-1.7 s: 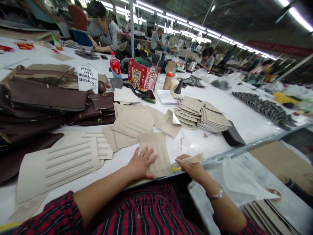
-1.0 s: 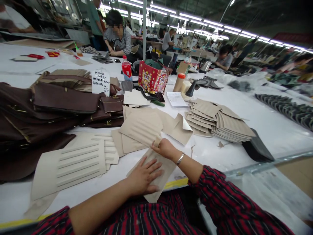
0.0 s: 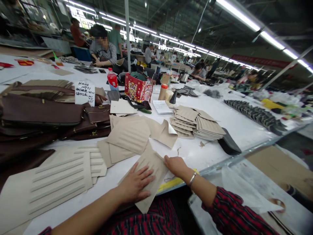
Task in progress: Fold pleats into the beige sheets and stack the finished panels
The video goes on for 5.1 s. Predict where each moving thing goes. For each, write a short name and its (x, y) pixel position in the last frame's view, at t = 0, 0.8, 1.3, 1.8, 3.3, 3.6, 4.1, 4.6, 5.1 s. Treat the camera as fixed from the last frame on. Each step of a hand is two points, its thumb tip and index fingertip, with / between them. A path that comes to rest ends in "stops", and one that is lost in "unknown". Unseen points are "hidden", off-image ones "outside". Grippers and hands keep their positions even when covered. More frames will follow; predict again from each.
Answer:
beige pleated panel: (147, 175) (149, 179) (156, 171) hidden (189, 114) stops
beige pleated panel: (129, 134) (129, 134) (129, 134) (132, 131) (141, 168) (143, 168) stops
flat cream creasing tool: (160, 157) (197, 162) (198, 156) hidden (183, 147) (157, 143) (157, 143) (157, 143) (158, 152)
left hand: (150, 194)/(157, 176) (163, 156)/(159, 150) (174, 143)/(171, 149) (151, 142)/(150, 133) (168, 166)/(165, 154) (154, 156)/(157, 148) (135, 149)/(139, 142) (138, 146)/(141, 138) (135, 158)/(140, 151)
right hand: (165, 161)/(167, 161) (193, 163)/(191, 167) (192, 159)/(190, 164) unknown

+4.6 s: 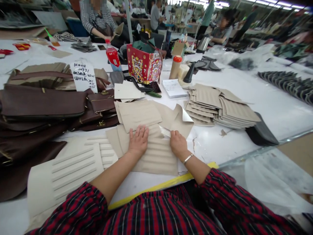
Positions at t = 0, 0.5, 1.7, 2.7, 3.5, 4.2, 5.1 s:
beige pleated panel: (153, 156) (154, 159) (153, 160) (150, 162) (154, 161) (151, 162) (150, 158)
flat cream creasing tool: (167, 133) (169, 144) (177, 142) (151, 155) (174, 154) (197, 152) (166, 144)
left hand: (146, 137)/(149, 128) (143, 151)/(148, 143) (156, 167)/(153, 150) (134, 159)/(136, 148) (150, 169)/(147, 155) (161, 183)/(173, 172) (155, 182)/(150, 158)
right hand: (173, 138)/(171, 137) (177, 147)/(175, 145) (170, 145)/(173, 148) (143, 160)/(144, 158) unknown

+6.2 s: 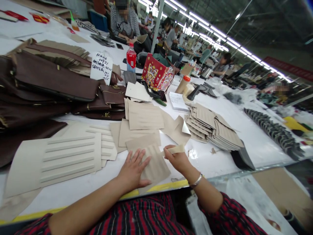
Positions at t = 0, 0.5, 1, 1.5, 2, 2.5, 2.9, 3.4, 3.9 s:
flat cream creasing tool: (174, 150) (168, 156) (165, 153) (160, 153) (159, 156) (159, 163) (159, 170) (161, 167) (158, 157)
left hand: (148, 182)/(150, 158) (148, 183)/(151, 157) (149, 184)/(151, 157) (150, 185)/(148, 155) (150, 184)/(145, 152) (142, 185)/(145, 152) (141, 184)/(141, 151) (142, 185)/(141, 150) (140, 184)/(141, 150)
right hand: (164, 148)/(162, 150) (159, 154)/(159, 157) (158, 152)/(157, 154) (154, 153)/(154, 156) (153, 156)/(152, 157) unknown

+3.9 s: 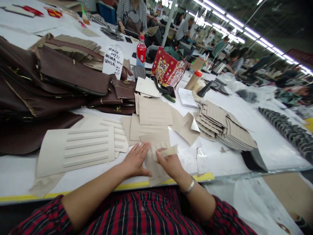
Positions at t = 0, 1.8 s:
flat cream creasing tool: (168, 152) (165, 177)
left hand: (149, 176)/(151, 144) (145, 152)/(149, 141)
right hand: (157, 153)/(156, 157) (157, 178)/(155, 181)

